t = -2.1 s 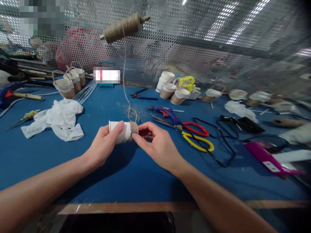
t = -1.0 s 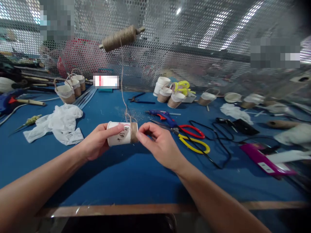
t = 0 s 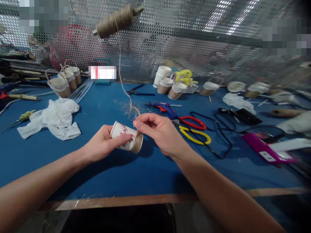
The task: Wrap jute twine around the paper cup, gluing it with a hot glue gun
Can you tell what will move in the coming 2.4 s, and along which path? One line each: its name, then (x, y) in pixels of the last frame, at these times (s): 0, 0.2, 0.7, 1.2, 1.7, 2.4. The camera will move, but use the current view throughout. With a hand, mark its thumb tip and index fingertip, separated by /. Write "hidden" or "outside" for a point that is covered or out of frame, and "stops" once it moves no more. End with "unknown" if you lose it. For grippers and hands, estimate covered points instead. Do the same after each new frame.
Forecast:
blue hot glue gun: (165, 109) (165, 109) (165, 109) (165, 109) (167, 104) (170, 97)
jute twine strand: (132, 109) (131, 109) (124, 113) (121, 116) (121, 113) (122, 114)
left hand: (133, 136)/(132, 141) (133, 137)/(131, 144) (135, 145)/(126, 153) (134, 135)/(133, 144) (128, 128)/(129, 140) (123, 123)/(125, 139)
right hand: (134, 124)/(137, 127) (133, 125)/(136, 128) (134, 120)/(129, 125) (128, 130)/(124, 128) (146, 108)/(145, 109) (165, 107)/(164, 107)

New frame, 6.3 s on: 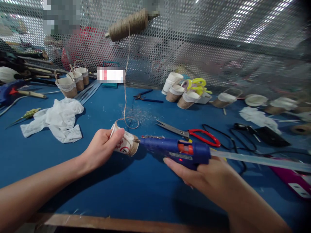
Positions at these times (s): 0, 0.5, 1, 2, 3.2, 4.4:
blue hot glue gun: (177, 152) (177, 155) (178, 154) (188, 151) (188, 148) (194, 147)
jute twine strand: (125, 118) (125, 118) (125, 118) (116, 115) (120, 115) (121, 114)
left hand: (125, 129)/(127, 145) (125, 129)/(127, 145) (125, 129)/(127, 146) (125, 137)/(120, 155) (125, 140)/(120, 158) (126, 144)/(119, 163)
right hand: (174, 162)/(166, 166) (171, 161)/(167, 168) (172, 157)/(167, 165) (173, 160)/(198, 185) (171, 157)/(200, 180) (176, 157)/(189, 168)

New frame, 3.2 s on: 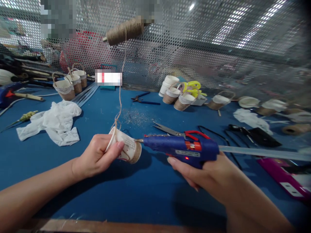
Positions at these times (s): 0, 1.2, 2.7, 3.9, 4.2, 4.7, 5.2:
blue hot glue gun: (183, 150) (188, 149) (187, 150) (185, 156) (181, 158) (185, 155) (188, 152)
left hand: (122, 143)/(117, 160) (123, 146)/(116, 165) (122, 145)/(118, 162) (121, 139)/(121, 157) (121, 137)/(122, 153) (120, 136)/(118, 153) (121, 146)/(120, 162)
right hand: (166, 158)/(195, 181) (171, 158)/(184, 169) (169, 159)/(192, 179) (172, 166)/(189, 186) (169, 168)/(177, 181) unknown

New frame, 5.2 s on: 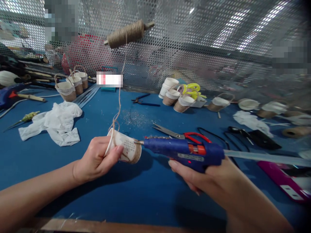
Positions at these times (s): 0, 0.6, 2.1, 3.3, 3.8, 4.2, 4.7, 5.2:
white printed paper cup with twine band: (125, 147) (125, 148) (128, 155) (128, 160) (128, 161) (127, 160) (123, 146) (123, 142)
blue hot glue gun: (186, 153) (178, 124) hidden (168, 121) stops
jute twine strand: (116, 118) (117, 116) (151, 113) (145, 115) (139, 120) (136, 122) (122, 120) (122, 120)
left hand: (121, 146)/(120, 162) (121, 147)/(118, 163) (129, 144)/(126, 161) (130, 148)/(127, 167) (129, 152)/(124, 173) (126, 152)/(119, 174) (122, 132)/(128, 149) (125, 133)/(132, 142)
right hand: (167, 162)/(190, 180) (169, 130)/(170, 134) (150, 125)/(151, 126) (148, 127)/(149, 131) (141, 133)/(141, 137) (136, 137)/(138, 142) (140, 131)/(139, 134) (134, 145)/(135, 143)

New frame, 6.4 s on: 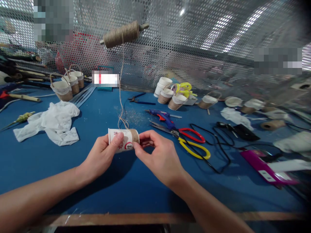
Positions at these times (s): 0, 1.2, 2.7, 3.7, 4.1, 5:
white printed paper cup with twine band: (124, 140) (122, 140) (122, 140) (129, 153) (127, 155) (128, 157)
jute twine strand: (121, 118) (121, 118) (121, 118) (133, 118) (132, 118) (130, 118)
left hand: (125, 133)/(132, 139) (123, 127)/(128, 138) (125, 128)/(130, 136) (134, 144)/(132, 152) (133, 143)/(132, 153) (131, 144)/(128, 157)
right hand: (135, 143)/(136, 142) (135, 144)/(135, 141) (135, 144)/(137, 139) (138, 134)/(139, 135) (138, 134)/(140, 135) (139, 143)/(142, 145)

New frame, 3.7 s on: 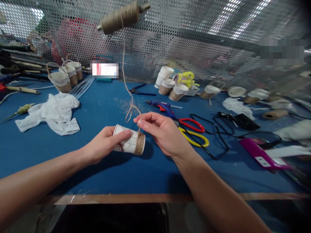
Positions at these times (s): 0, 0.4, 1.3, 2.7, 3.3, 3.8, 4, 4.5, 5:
white printed paper cup with twine band: (129, 140) (128, 143) (128, 144) (130, 142) (130, 142) (130, 142) (130, 142) (121, 130) (121, 131)
jute twine strand: (133, 106) (132, 106) (130, 105) (134, 106) (134, 105) (131, 109) (131, 110) (121, 108) (121, 108)
left hand: (134, 131)/(132, 140) (134, 131)/(132, 140) (132, 132)/(128, 144) (135, 132)/(133, 143) (134, 133)/(131, 143) (135, 136)/(135, 145) (134, 138)/(135, 148) (119, 117)/(125, 121) (121, 117)/(125, 125)
right hand: (138, 122)/(139, 123) (138, 122)/(140, 123) (139, 129)/(142, 131) (140, 121)/(142, 124) (141, 123)/(144, 126) (136, 124)/(137, 127) (135, 125)/(136, 129) (129, 133)/(130, 126) (133, 136)/(133, 131)

